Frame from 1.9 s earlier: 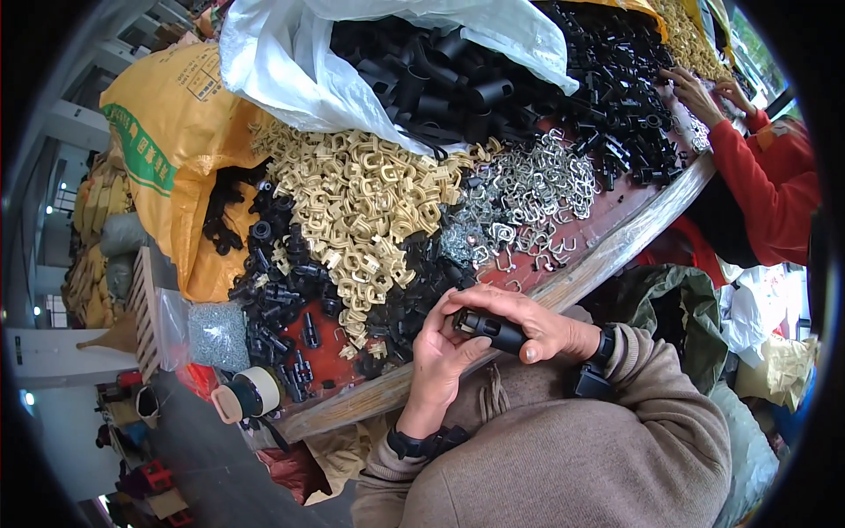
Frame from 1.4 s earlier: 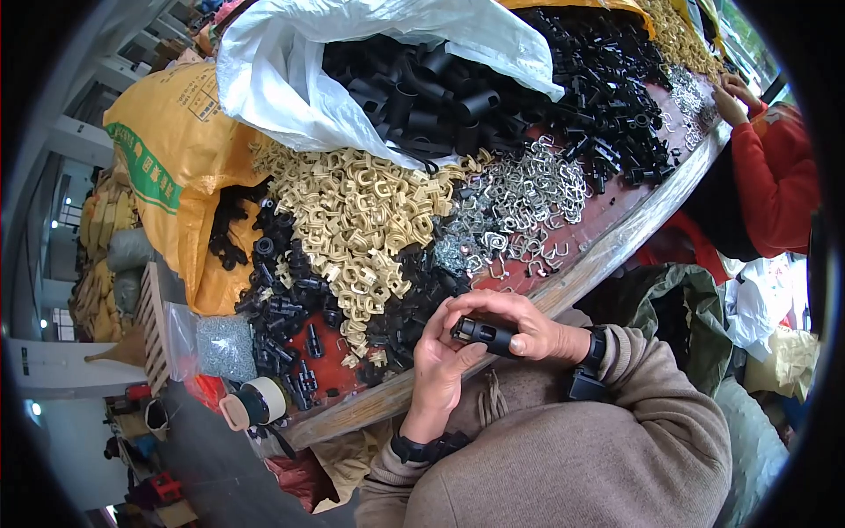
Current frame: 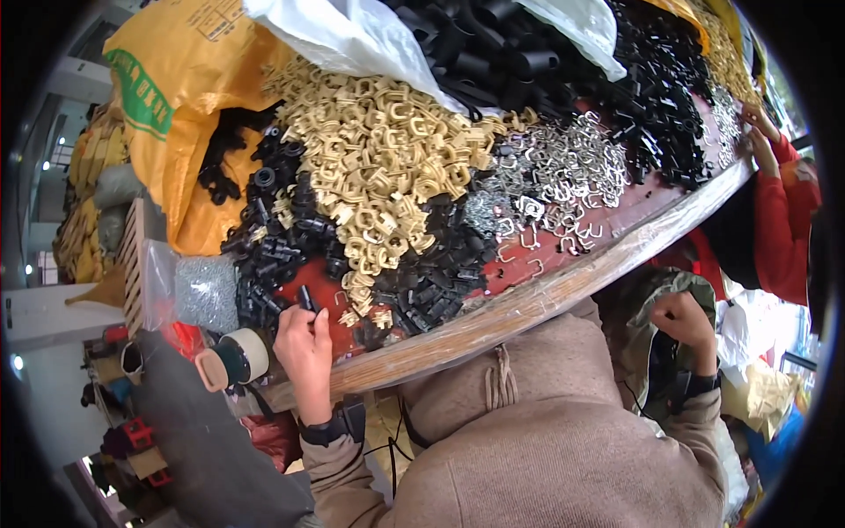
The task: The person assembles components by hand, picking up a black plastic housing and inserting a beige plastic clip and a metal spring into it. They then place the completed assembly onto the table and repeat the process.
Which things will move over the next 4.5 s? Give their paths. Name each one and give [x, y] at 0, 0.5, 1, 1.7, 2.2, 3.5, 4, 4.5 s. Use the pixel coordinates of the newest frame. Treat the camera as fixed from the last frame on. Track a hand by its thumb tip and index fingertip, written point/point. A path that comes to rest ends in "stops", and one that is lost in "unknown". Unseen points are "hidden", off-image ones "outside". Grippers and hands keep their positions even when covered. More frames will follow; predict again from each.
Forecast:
black plastic housing: [308, 302] [380, 325] [435, 337] [447, 323] [448, 320] [492, 309] [494, 302] [491, 298]
left hand: [319, 314]/[310, 314] [391, 342]/[373, 309] [471, 329]/[459, 315] [474, 311]/[465, 310] [477, 307]/[473, 311] [477, 309]/[490, 289] [490, 316]/[497, 291] [480, 314]/[489, 294]
right hand: [657, 322]/[661, 319] [508, 273]/[506, 263] [482, 304]/[487, 291] [486, 312]/[479, 309] [490, 319]/[492, 314] [505, 326]/[504, 310] [508, 321]/[508, 312] [564, 204]/[569, 194]

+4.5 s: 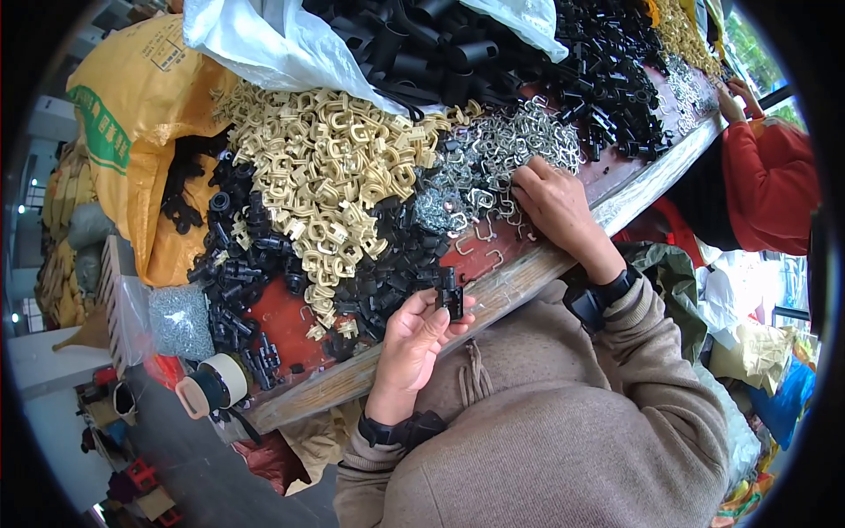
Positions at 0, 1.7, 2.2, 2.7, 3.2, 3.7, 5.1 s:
black plastic housing: [450, 294] [398, 290] [399, 285] [417, 292] [418, 294] [432, 291] [373, 309]
left hand: [444, 312]/[451, 291] [388, 314]/[398, 284] [393, 308]/[399, 285] [409, 315]/[416, 290] [405, 314]/[417, 291] [417, 313]/[429, 289] [374, 329]/[378, 305]
right hand: [520, 191]/[523, 180] [463, 271]/[462, 252] [455, 262]/[460, 256] [450, 285]/[450, 278] [453, 304]/[454, 293] [452, 300]/[454, 291] [395, 270]/[398, 256]

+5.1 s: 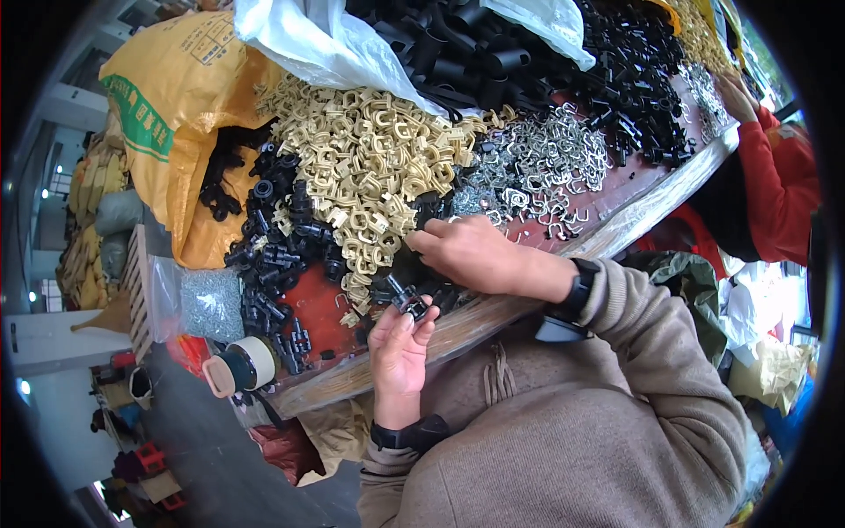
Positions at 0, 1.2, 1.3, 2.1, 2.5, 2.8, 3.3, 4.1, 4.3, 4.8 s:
black plastic housing: [407, 300] [431, 295] [435, 295] [407, 296] [406, 286] [411, 280] [425, 281] [442, 293] stops
beige plastic clip: hidden [452, 274] [454, 277] [409, 303] [413, 295] [420, 291] [432, 292] [440, 299] stops
small black plastic cap: hidden hidden hidden hidden hidden [444, 269] [450, 283] [449, 299] [445, 303] [441, 300]
left hand: [407, 318]/[411, 296] [433, 318]/[430, 285] [435, 315]/[434, 285] [403, 307]/[415, 288] [403, 303]/[409, 285] [414, 301]/[416, 283] [426, 301]/[426, 280] [436, 305]/[448, 286] [433, 305]/[447, 287] [429, 303]/[436, 280]
right hand: [429, 264]/[433, 251] [460, 276]/[460, 276] [463, 277]/[464, 277] [464, 287]/[467, 274] [459, 275]/[454, 265] [452, 275]/[447, 274] [459, 281]/[445, 275] [459, 309]/[450, 285] [462, 307]/[452, 283] [489, 91]/[503, 81]

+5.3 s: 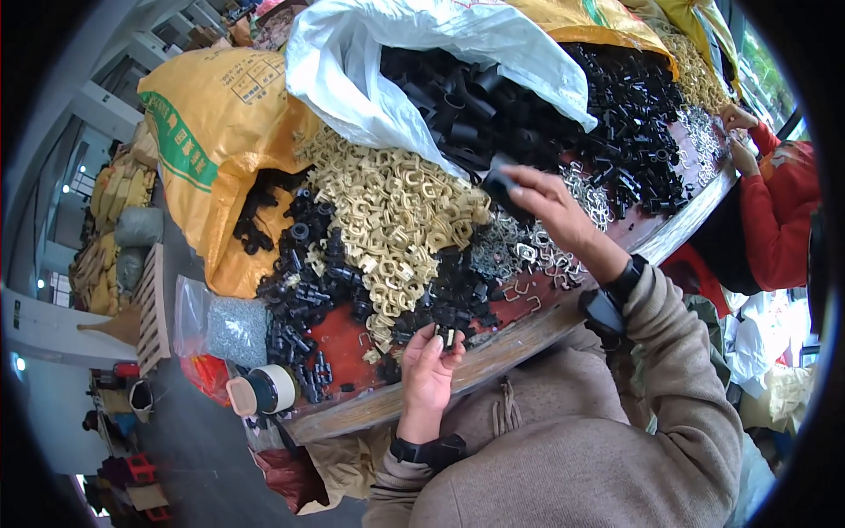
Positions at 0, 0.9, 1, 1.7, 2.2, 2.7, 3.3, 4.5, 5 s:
black plastic housing: [445, 330] [475, 352] [476, 354] hidden hidden hidden hidden hidden hidden
beige plastic clip: [446, 337] [472, 352] [475, 353] hidden hidden hidden hidden hidden hidden
black plastic tube: [507, 193] [500, 347] [502, 347] [509, 368] [605, 301] hidden hidden hidden hidden
black plastic housing: hidden hidden hidden hidden hidden hidden [354, 308] [492, 332] [497, 336]
left hand: [435, 339]/[441, 324] [476, 358]/[471, 338] [479, 358]/[475, 340] [483, 355]/[473, 324] [379, 348]/[362, 324] [360, 324]/[347, 309] [361, 330]/[353, 334] [477, 339]/[489, 313] [489, 348]/[498, 325]
right hand: [515, 185]/[501, 173] [507, 340]/[488, 333] [505, 338]/[490, 334] [518, 410]/[469, 349] [620, 307]/[603, 282] [677, 337]/[686, 334] [534, 289]/[536, 285] [513, 340]/[514, 332] [509, 354]/[511, 343]

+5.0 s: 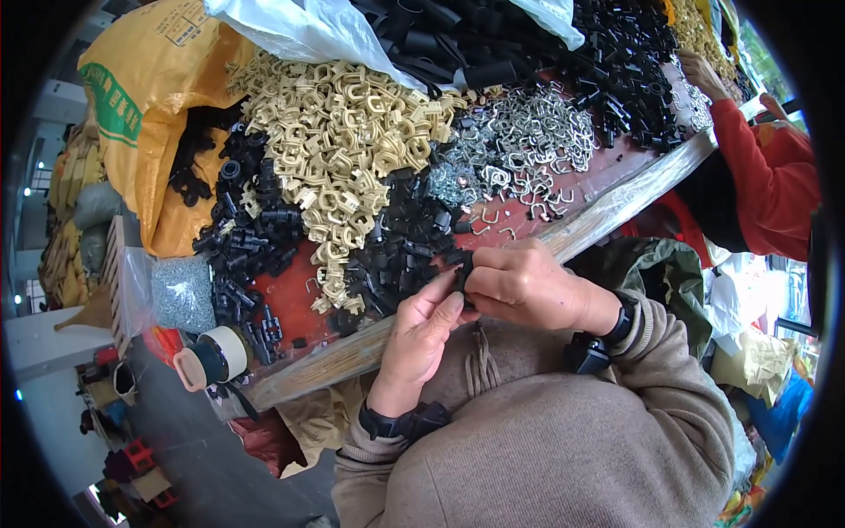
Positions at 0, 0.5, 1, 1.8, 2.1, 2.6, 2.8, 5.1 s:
black plastic housing: [465, 279] [456, 277] [456, 273] [448, 271] [447, 272] [443, 263] [440, 261] [365, 293]
left hand: [456, 294]/[465, 265] [447, 293]/[459, 270] [442, 291]/[453, 271] [432, 290]/[449, 263] [430, 294]/[444, 266] [428, 284]/[440, 257] [427, 279]/[439, 252] [382, 304]/[362, 280]
right hand: [481, 300]/[482, 287] [517, 224]/[521, 213] [549, 152]/[552, 145] [491, 262]/[493, 252] [478, 272]/[482, 262] [475, 271]/[482, 262] [483, 254]/[491, 253] unknown

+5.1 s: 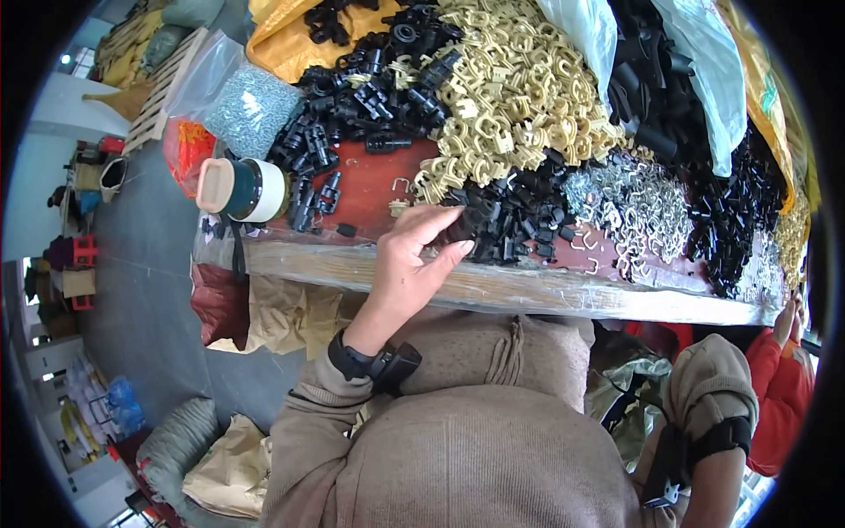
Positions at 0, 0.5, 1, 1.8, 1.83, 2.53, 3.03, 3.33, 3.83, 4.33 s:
black plastic housing: [458, 227] [455, 213] [487, 230] [523, 270] [522, 273] [508, 320] [493, 279] [483, 256] [469, 229] [499, 224]
beige plastic clip: hidden [491, 233] [517, 245] [551, 279] [544, 283] [521, 321] [513, 304] [477, 268] [476, 246] [499, 244]
small black plastic cap: hidden hidden hidden hidden hidden hidden hidden hidden [518, 247] [529, 228]
left hand: [468, 247]/[464, 214] [433, 230]/[458, 208] [464, 247]/[490, 225] [505, 270]/[516, 262] [506, 273]/[516, 265] [517, 306]/[522, 310] [514, 296]/[525, 290] [476, 273]/[489, 254] [475, 255]/[465, 220] [497, 248]/[497, 227]

